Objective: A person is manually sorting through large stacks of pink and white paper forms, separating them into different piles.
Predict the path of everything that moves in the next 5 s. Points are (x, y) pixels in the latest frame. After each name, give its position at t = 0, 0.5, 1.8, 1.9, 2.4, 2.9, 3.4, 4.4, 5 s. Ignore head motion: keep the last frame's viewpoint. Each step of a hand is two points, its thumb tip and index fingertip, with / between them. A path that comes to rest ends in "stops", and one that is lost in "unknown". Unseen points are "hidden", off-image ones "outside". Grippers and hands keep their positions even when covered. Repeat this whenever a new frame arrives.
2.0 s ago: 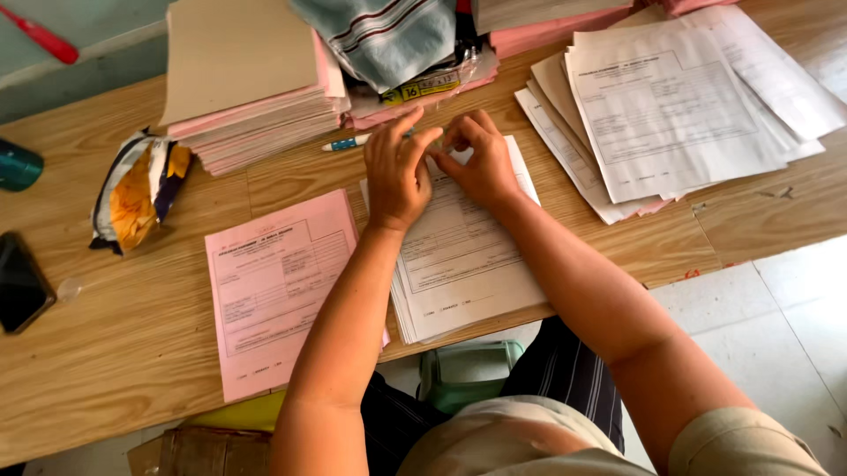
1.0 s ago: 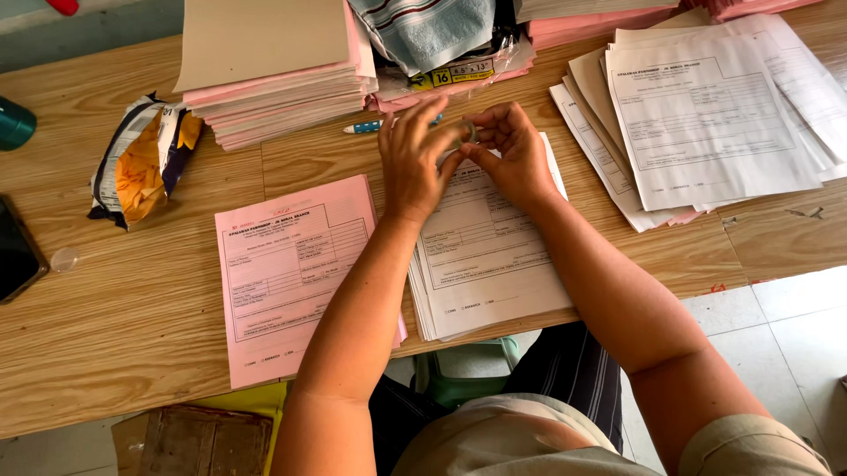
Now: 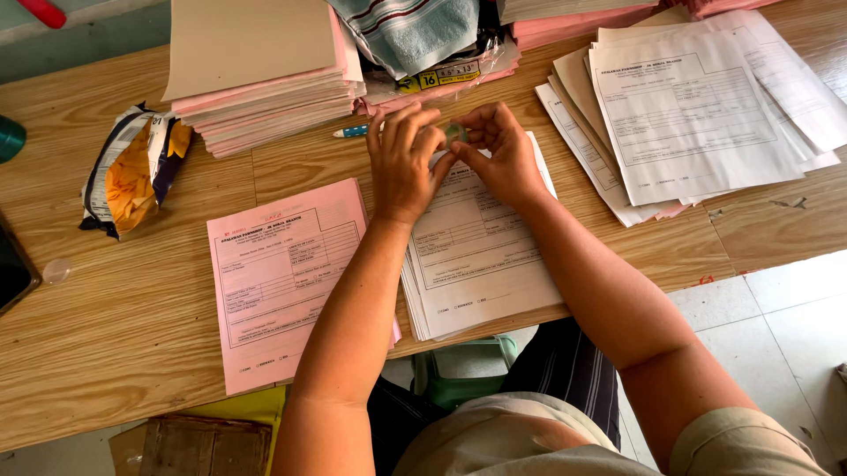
small green jar: (453, 132) (456, 135) (447, 135) (448, 136) (453, 136) (506, 121) stops
bundle of pink and white forms: hidden hidden hidden hidden hidden hidden hidden (375, 269) (283, 277)
left hand: (466, 144)/(439, 149) (462, 145)/(453, 128) (463, 146)/(445, 124) (462, 147)/(443, 126) (464, 148)/(443, 123) (447, 143)/(436, 142) (470, 161)/(429, 169) (327, 345)/(364, 318) (298, 368)/(320, 343)
right hand: (453, 147)/(468, 121) (453, 148)/(467, 119) (451, 147)/(458, 139) (448, 148)/(450, 133) (448, 152)/(469, 115) (492, 132)/(503, 106) (478, 118)/(497, 132) (495, 348)/(496, 293) (516, 331)/(502, 306)

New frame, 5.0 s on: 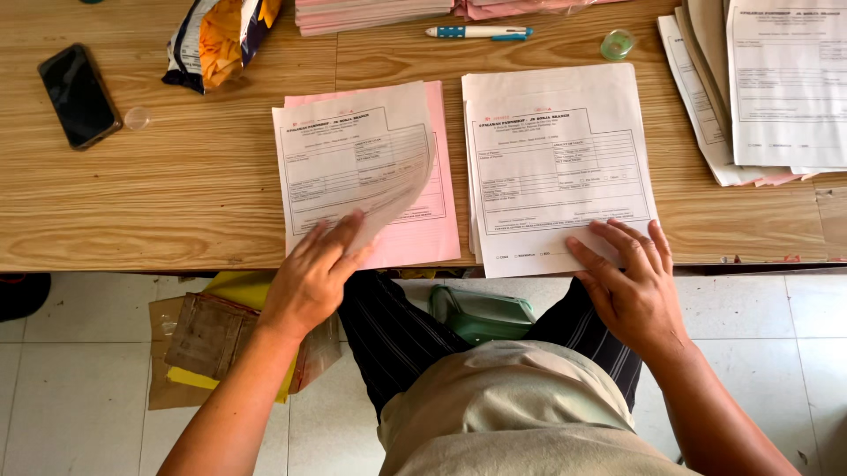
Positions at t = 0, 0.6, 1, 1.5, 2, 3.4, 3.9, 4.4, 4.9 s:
bundle of pink and white forms: (357, 165) (395, 157) (431, 175) (373, 188) (375, 151) (378, 186) (372, 147) (461, 160) (388, 178)
white printed form: (562, 178) (501, 195) hidden hidden hidden hidden hidden hidden hidden
white printed form: hidden hidden (565, 162) (556, 174) (542, 169) hidden hidden hidden hidden
white printed form: hidden hidden hidden hidden hidden (558, 164) (531, 167) hidden hidden
left hand: (356, 257)/(380, 240) (406, 249)/(414, 233) (398, 245)/(447, 225) (375, 271)/(369, 268) (387, 225)/(387, 226) (388, 267)/(385, 259) (385, 217)/(387, 206) (422, 233)/(457, 195) (410, 265)/(420, 251)
right hand: (577, 271)/(570, 243) (511, 265)/(502, 253) (552, 261)/(581, 211) (600, 266)/(587, 249) (576, 260)/(567, 246) (614, 252)/(609, 246) (573, 257)/(574, 251) (577, 262)/(590, 229) (610, 253)/(606, 249)

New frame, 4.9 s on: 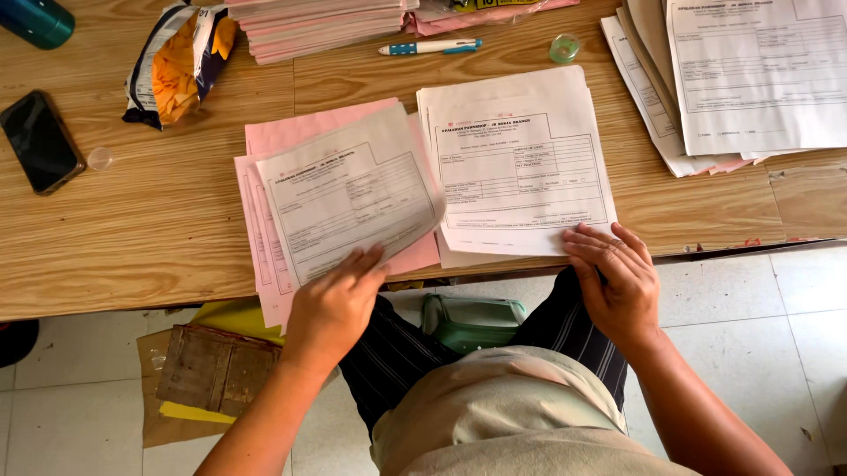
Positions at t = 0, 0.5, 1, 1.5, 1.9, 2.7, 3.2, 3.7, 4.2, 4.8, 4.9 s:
bundle of pink and white forms: (347, 198) (335, 198) (439, 201) (346, 161) (326, 194) (320, 182) (315, 181) (381, 192) (305, 212) (345, 177) (387, 201)
left hand: (377, 282)/(386, 268) (363, 263)/(348, 258) (452, 285)/(467, 262) (343, 239)/(361, 216) (346, 256)/(343, 252) (342, 249)/(352, 227) (348, 255)/(347, 253) (355, 273)/(384, 252) (339, 284)/(338, 275) (370, 253)/(375, 243) (437, 283)/(422, 251)
right hand: (567, 254)/(564, 249) (561, 249)/(557, 246) (510, 272)/(519, 240) (553, 267)/(546, 257) (536, 261)/(531, 253) (554, 268)/(549, 256) (504, 264)/(497, 254) (525, 265)/(534, 229) (535, 264)/(530, 257) (465, 278)/(469, 273) (451, 285)/(455, 280)

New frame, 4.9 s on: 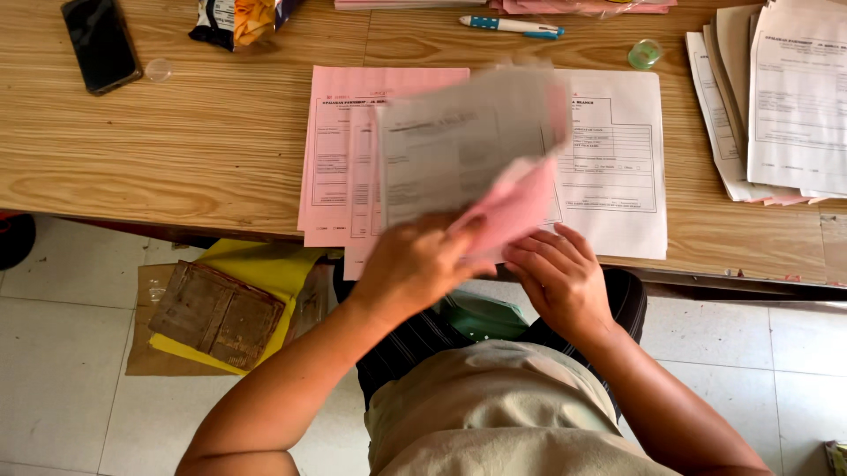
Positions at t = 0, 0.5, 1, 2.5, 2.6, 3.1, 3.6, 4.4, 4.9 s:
bundle of pink and white forms: (463, 165) (411, 132) (393, 166) (399, 123) (442, 117) (491, 85) (392, 161) (506, 187) (388, 169)
left hand: (493, 256)/(486, 222) (398, 199)/(422, 182) (412, 247)/(398, 234) (418, 187)/(418, 185) (452, 198)/(462, 185) (438, 172)/(463, 118) (429, 274)/(409, 240) (503, 244)/(530, 227) (419, 249)/(416, 235)
right hand: (504, 262)/(508, 259) (592, 260)/(589, 245) (581, 250)/(577, 237) (563, 253)/(558, 245) (532, 257)/(530, 251) (647, 470)/(588, 433) (582, 424)/(544, 315) (567, 266)/(596, 228) (603, 272)/(595, 261)

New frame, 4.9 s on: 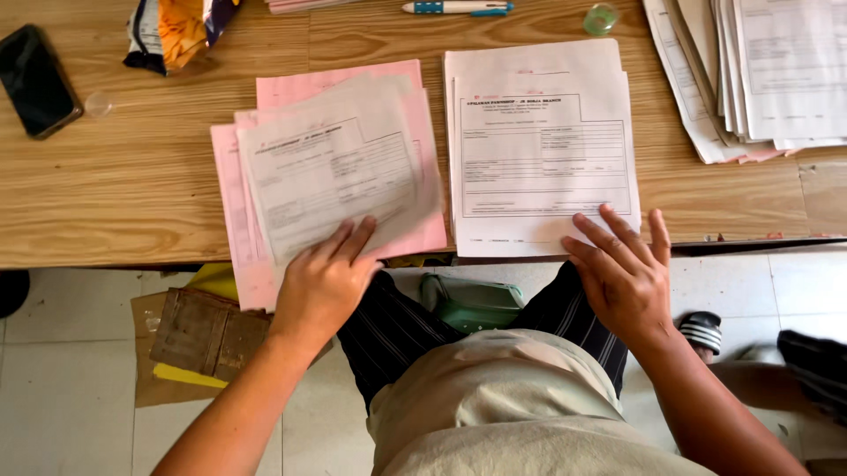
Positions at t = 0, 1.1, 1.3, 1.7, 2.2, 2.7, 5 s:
bundle of pink and white forms: (337, 178) (400, 73) (520, 119) (563, 128) (372, 156) (353, 159) (347, 110)
left hand: (383, 256)/(378, 242) (400, 165)/(413, 140) (519, 179)/(553, 144) (524, 175)/(587, 138) (404, 240)/(405, 214) (386, 240)/(368, 229) (332, 219)/(358, 211)
right hand: (572, 255)/(564, 245) (619, 261)/(607, 257) (573, 257)/(562, 248) (587, 248)/(629, 201) (590, 244)/(587, 239) (581, 231)/(576, 226) (606, 255)/(596, 245)

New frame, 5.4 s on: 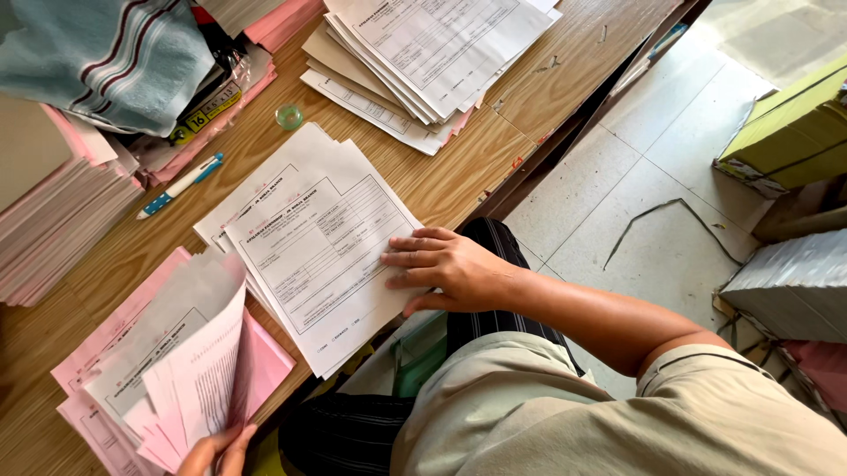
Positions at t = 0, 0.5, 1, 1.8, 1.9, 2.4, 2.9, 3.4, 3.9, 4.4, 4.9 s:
bundle of pink and white forms: (179, 364) (184, 372) (132, 343) (119, 368) (138, 381) (155, 346) (165, 369) (98, 383) (167, 341) (157, 395) (238, 342)
left hand: (250, 435)/(252, 436) (261, 436)/(240, 435) (204, 389)/(214, 387) (170, 417)/(165, 395) (247, 418)/(210, 402) (213, 399)/(209, 378) (218, 411)/(220, 415) (200, 414)/(192, 400) (195, 419)/(198, 363) (278, 424)/(245, 399) (310, 389)/(294, 370)
right hand: (405, 307)/(389, 281) (404, 283)/(393, 274) (357, 330)/(357, 324) (380, 303)/(370, 299) (377, 304)/(368, 299) (321, 356)/(320, 352) (387, 293)/(381, 298) (345, 327)/(344, 322) (365, 312)/(339, 273) (369, 301)/(360, 296) (339, 347)/(340, 341)

